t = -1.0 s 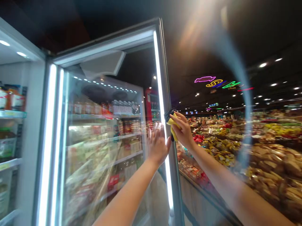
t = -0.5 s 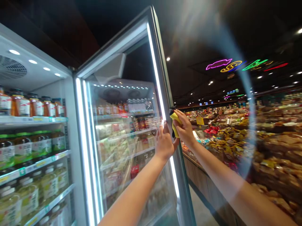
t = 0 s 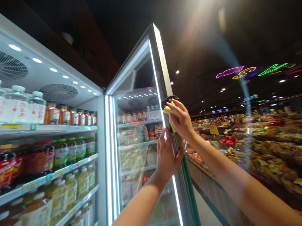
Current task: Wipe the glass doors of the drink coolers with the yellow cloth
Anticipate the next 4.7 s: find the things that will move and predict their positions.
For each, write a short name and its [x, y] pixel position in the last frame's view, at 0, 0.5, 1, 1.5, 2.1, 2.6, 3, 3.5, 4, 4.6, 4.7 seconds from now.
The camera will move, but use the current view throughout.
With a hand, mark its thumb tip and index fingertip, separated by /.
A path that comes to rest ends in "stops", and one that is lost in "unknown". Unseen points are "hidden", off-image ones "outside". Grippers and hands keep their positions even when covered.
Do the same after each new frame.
yellow cloth with black trim: [171, 113] [134, 61] [95, 64] [60, 168] [54, 211] outside outside outside hidden hidden hidden
silver-framed glass cooler door: [142, 154] [128, 163] [104, 182] [87, 220] [91, 214] [95, 217] [99, 216] [97, 216] [93, 222] outside outside
left hand: [179, 148]/[167, 128] [149, 168]/[130, 139] [84, 204]/[74, 155] outside/[44, 188] unknown
right hand: [170, 111]/[165, 102] [130, 63]/[126, 52] [86, 75]/[73, 57] [29, 218]/outside outside unknown

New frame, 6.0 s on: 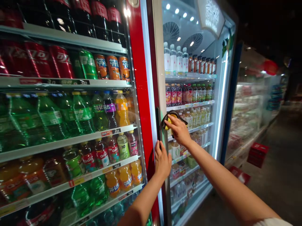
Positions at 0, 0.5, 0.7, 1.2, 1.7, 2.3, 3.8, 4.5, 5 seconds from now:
yellow cloth with black trim: [172, 120] [166, 110] [167, 109] [159, 91] [160, 57] [158, 41] [176, 49] [190, 44] [200, 48]
silver-framed glass cooler door: [193, 119] [192, 119] [181, 106] stops
left hand: [167, 152]/[163, 140] [159, 138]/[160, 125] [159, 137]/[160, 124] [160, 120]/[158, 111] [156, 89]/[154, 77] [156, 86]/[153, 74] [166, 74]/[166, 62] [179, 69]/[180, 58] [188, 60]/[188, 49]
right hand: [173, 128]/[164, 121] [165, 117]/[158, 114] [164, 115]/[157, 112] [155, 96]/[149, 93] [153, 61]/[150, 51] [150, 41]/[147, 31] [169, 46]/[170, 36] [186, 46]/[184, 38] [197, 49]/[196, 42]

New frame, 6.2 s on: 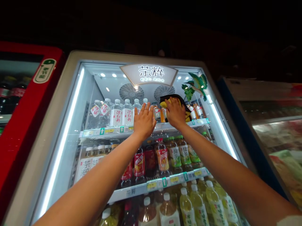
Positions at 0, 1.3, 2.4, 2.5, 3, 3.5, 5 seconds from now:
yellow cloth with black trim: [175, 106] [214, 101] [230, 119] [231, 123] [227, 123] [217, 118] [185, 119]
left hand: [153, 118]/[153, 106] [198, 118]/[196, 107] [211, 124]/[211, 113] [210, 125]/[211, 115] [199, 124]/[201, 113] [188, 125]/[189, 114] [162, 129]/[163, 116]
right hand: [168, 106]/[166, 99] [206, 100]/[205, 94] [224, 118]/[221, 110] [225, 121]/[221, 113] [220, 123]/[214, 116] [209, 120]/[203, 113] [178, 125]/[172, 120]

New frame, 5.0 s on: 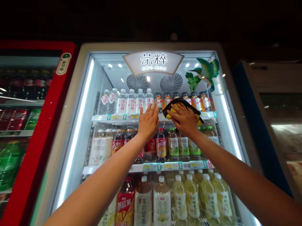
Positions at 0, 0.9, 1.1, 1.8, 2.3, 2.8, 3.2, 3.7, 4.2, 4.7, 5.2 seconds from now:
yellow cloth with black trim: [182, 111] [174, 106] [165, 117] [161, 113] [149, 120] [137, 121] [114, 119] [102, 117] [92, 118] [82, 122] [78, 127]
left hand: [156, 119]/[159, 106] [144, 119]/[146, 107] [141, 121]/[143, 109] [124, 125]/[126, 114] [113, 128]/[116, 117] [104, 130]/[107, 118] [92, 133]/[95, 122] [82, 139]/[86, 126] [74, 143]/[78, 131] [63, 153]/[69, 139] [60, 161]/[67, 146]
right hand: [174, 116]/[168, 111] [163, 105]/[163, 98] [157, 121]/[153, 114] [150, 116]/[149, 110] [139, 123]/[138, 116] [127, 124]/[126, 117] [102, 123]/[103, 116] [92, 121]/[93, 115] [80, 125]/[80, 116] [73, 131]/[68, 125] [65, 135]/[64, 130]

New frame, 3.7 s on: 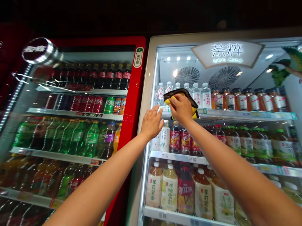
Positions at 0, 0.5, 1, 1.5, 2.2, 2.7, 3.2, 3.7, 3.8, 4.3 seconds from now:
yellow cloth with black trim: [181, 102] [170, 103] [161, 106] [159, 110] [157, 115] [148, 129] [159, 124] [165, 117] [173, 117] [185, 113]
left hand: [162, 120]/[163, 110] [155, 123]/[156, 113] [148, 131]/[150, 120] [146, 137]/[149, 125] [146, 148]/[150, 136] [156, 139]/[153, 124] [174, 129]/[162, 114] [175, 122]/[174, 110] [185, 125]/[182, 110] [195, 124]/[194, 109]
right hand: [172, 105]/[169, 101] [160, 108]/[158, 100] [154, 113]/[149, 107] [149, 116]/[146, 111] [147, 121]/[143, 117] [158, 120]/[153, 111] [192, 127]/[184, 126] [208, 133]/[200, 130] [211, 131]/[203, 127] [220, 132]/[212, 126]

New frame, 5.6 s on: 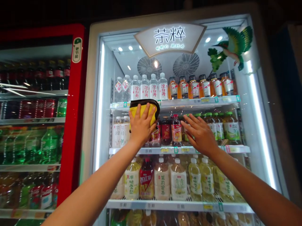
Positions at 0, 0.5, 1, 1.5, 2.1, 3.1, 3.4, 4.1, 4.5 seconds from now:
yellow cloth with black trim: [144, 114] [166, 118] [178, 116] [194, 122] [211, 105] [230, 102] [250, 112] [261, 108] [262, 126]
left hand: [156, 123]/[157, 108] [178, 130]/[179, 114] [191, 128]/[192, 111] [206, 135]/[212, 118] [225, 119]/[228, 101] [244, 114]/[250, 96] [260, 125]/[270, 108] [272, 125]/[281, 108] [271, 142]/[284, 125]
right hand: [187, 132]/[179, 123] [207, 131]/[198, 123] [221, 126]/[212, 120] [241, 124]/[231, 118] [257, 122]/[245, 115] [280, 125]/[263, 120] [289, 130]/[274, 126] outside outside

